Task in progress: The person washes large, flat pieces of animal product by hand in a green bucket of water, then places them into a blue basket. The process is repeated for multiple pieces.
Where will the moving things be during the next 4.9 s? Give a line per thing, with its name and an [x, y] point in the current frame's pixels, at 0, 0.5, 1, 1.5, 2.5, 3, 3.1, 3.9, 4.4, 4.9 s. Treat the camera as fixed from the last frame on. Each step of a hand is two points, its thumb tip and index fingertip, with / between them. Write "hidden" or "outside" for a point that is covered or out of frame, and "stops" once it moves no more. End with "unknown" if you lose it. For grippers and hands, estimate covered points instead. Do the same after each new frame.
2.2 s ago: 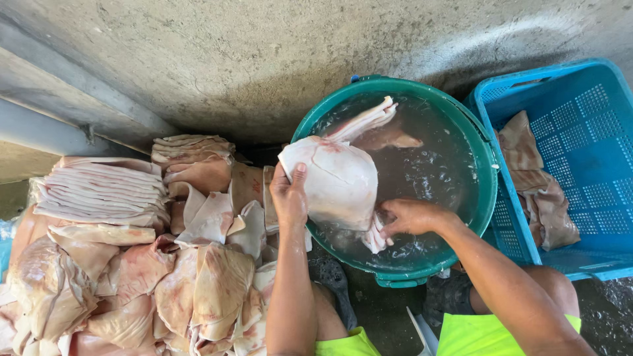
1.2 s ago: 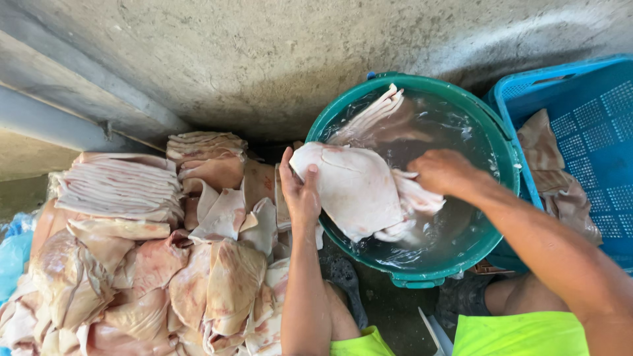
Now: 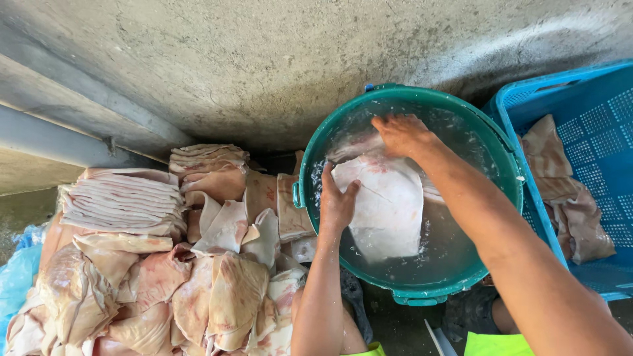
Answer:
large pale pork skin sheet: [386, 206] [402, 208] [410, 221] [430, 168] stops
red-stained pork skin piece: [358, 146] [372, 137] [404, 141] [423, 117] [468, 129] [472, 133] [473, 129] [462, 143] [456, 153] [460, 167]
left hand: [356, 182]/[328, 165] [367, 197]/[346, 174] [364, 194]/[354, 185] [364, 173]/[344, 151] [443, 159]/[439, 141] [437, 159]/[441, 151] [434, 152]/[439, 141] [427, 171]/[434, 165] [426, 201]/[431, 193] [417, 195]/[429, 186]
right hand: [386, 148]/[380, 127] [406, 148]/[402, 124] [355, 149]/[351, 142] [439, 115]/[443, 105] [479, 132]/[480, 127] [468, 133]/[469, 128] [465, 135]/[466, 128] [448, 162]/[448, 142] [449, 147]/[448, 138] [441, 186]/[423, 165]

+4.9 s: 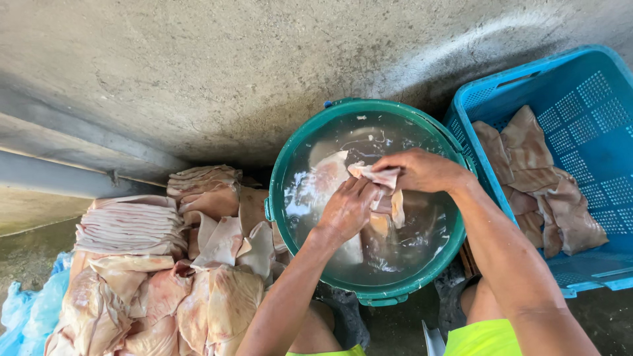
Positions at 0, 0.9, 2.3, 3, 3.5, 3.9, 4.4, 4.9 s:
red-stained pork skin piece: [378, 176] [445, 124] [395, 164] [390, 173] [406, 166] [384, 185] [378, 197] [352, 179]
pink pork skin piece: hidden hidden hidden hidden [373, 172] [329, 169] [323, 167] [323, 167]
left hand: [368, 202]/[376, 192] [360, 239]/[364, 229] [396, 160]/[380, 140] [396, 167]/[394, 152] [382, 173]/[378, 160] [326, 163]/[300, 148] [354, 188]/[343, 182] [345, 192]/[352, 186]
right hand: [387, 191]/[372, 173] [479, 103]/[479, 98] [406, 186]/[391, 152] [390, 196]/[385, 151] [405, 168]/[405, 150] [394, 152]/[382, 152] [374, 169]/[380, 153] [346, 193]/[340, 169]

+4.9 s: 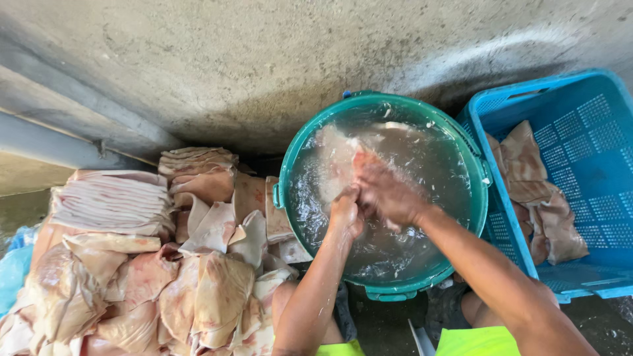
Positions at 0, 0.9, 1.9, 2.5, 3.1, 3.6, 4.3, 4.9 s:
red-stained pork skin piece: [368, 178] [347, 176] [352, 186] [345, 188] [337, 183] [341, 184] [332, 170] [330, 163]
pink pork skin piece: [334, 163] hidden hidden hidden [390, 222] [406, 212] [350, 186] [355, 182]
left hand: [357, 191]/[364, 186] [341, 183]/[328, 178] [324, 184]/[330, 187] [335, 188]/[333, 178] [330, 186]/[331, 185] [327, 187]/[325, 183] [303, 186]/[320, 181] [327, 189]/[325, 184]
right hand: [363, 191]/[358, 166] [376, 150]/[378, 158] [363, 215]/[360, 204] [347, 180]/[345, 160] [357, 193]/[369, 179] [398, 202]/[408, 175] [336, 211]/[327, 194] [339, 219]/[334, 181]

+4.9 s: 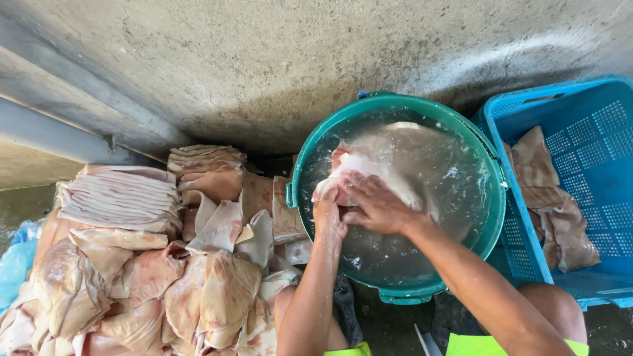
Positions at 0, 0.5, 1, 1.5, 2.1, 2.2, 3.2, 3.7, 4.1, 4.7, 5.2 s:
red-stained pork skin piece: [341, 158] [355, 191] [372, 222] [361, 227] [358, 228] [352, 229] [375, 128] [408, 136] [407, 138] [404, 142] [418, 148]
pink pork skin piece: [366, 178] [373, 151] [355, 179] [345, 182] [337, 196] [331, 197] [404, 226] [426, 142] [426, 143] [425, 146] [446, 153]
broad peach pork skin piece: hidden hidden hidden hidden [357, 165] [352, 170] [371, 179] [394, 171] [394, 173] [394, 177] [408, 184]
left hand: [337, 185]/[336, 179] [354, 182]/[344, 165] [341, 178]/[347, 180] [333, 186]/[327, 182] [325, 183]/[333, 178] [316, 182]/[332, 177] [362, 186]/[359, 175] [384, 183]/[373, 162] [382, 189]/[373, 170] [382, 193]/[371, 173] [392, 200]/[389, 181]
right hand: [350, 215]/[346, 177] [387, 166]/[393, 159] [373, 178]/[372, 165] [374, 174]/[377, 167] [350, 180]/[354, 170] [333, 187]/[337, 177] [389, 181]/[385, 171] [410, 181]/[409, 158] [414, 186]/[412, 167] [411, 189]/[410, 171] [425, 195]/[422, 182]

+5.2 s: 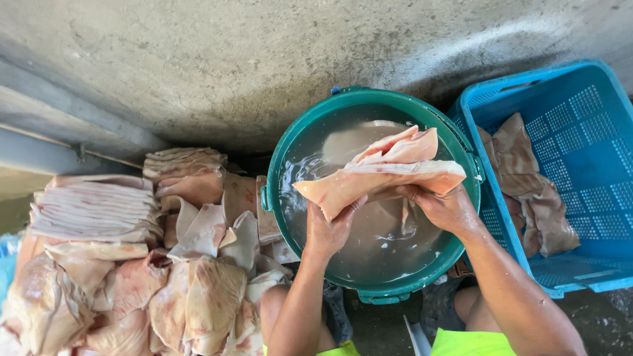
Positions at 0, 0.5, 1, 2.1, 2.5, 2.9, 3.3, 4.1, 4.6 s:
large pale pork skin sheet: [351, 143] [351, 143] [351, 143] [351, 143] [351, 143] [351, 143] [338, 152] [352, 164] [350, 195]
red-stained pork skin piece: [386, 144] [558, 111] [607, 156] [496, 239] [519, 218] [519, 218] [519, 218] hidden hidden
pink pork skin piece: [413, 148] [590, 126] [622, 166] [496, 239] [519, 218] [519, 218] [519, 218] hidden hidden
broad peach pork skin piece: [378, 182] [524, 162] [581, 199] [495, 239] [513, 213] stops
left hand: [365, 198]/[360, 179] [491, 182]/[487, 159] [560, 194]/[552, 192] [486, 226]/[485, 203] [511, 195]/[533, 166] [447, 169]/[452, 146] [347, 198]/[349, 185] [336, 176]/[338, 169] [338, 207]/[338, 184]
right hand: [399, 190]/[396, 177] [537, 182]/[546, 164] [584, 218]/[586, 204] [496, 236]/[498, 227] [518, 188]/[522, 188] [459, 161]/[460, 151] [359, 184]/[364, 148] [374, 152]/[365, 138] [335, 176]/[330, 161]

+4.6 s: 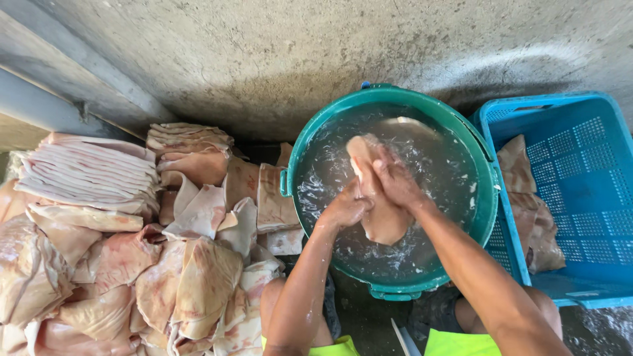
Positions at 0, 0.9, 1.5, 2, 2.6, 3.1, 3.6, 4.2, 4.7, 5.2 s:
large pale pork skin sheet: [381, 193] [374, 217] [392, 190] [370, 199] [366, 232] [351, 238] [373, 210] [371, 208] [375, 223] [371, 241]
small stack of pork skins: [439, 213] [439, 213] [439, 213] [439, 213] [439, 213] [439, 213] [439, 213] [455, 230] [454, 149] [395, 162]
pale pork skin piece: [408, 129] [408, 129] [408, 129] [393, 145] [383, 168] [375, 209] [373, 202] [374, 204] [377, 220] [373, 241]
left hand: [368, 203]/[367, 181] [362, 186]/[360, 166] [377, 199]/[366, 192] [353, 179]/[343, 158] [358, 198]/[358, 179] [356, 200]/[353, 188] [366, 190]/[359, 169] [366, 187]/[353, 168] [372, 197]/[357, 167] [381, 181]/[368, 156]
right hand: [372, 171]/[365, 157] [361, 171]/[365, 147] [406, 141]/[419, 122] [395, 170]/[395, 156] [360, 183]/[353, 177] [370, 170]/[366, 177] [402, 163]/[404, 149] [441, 210]/[442, 199] [467, 158]/[458, 136] [388, 206]/[398, 162]

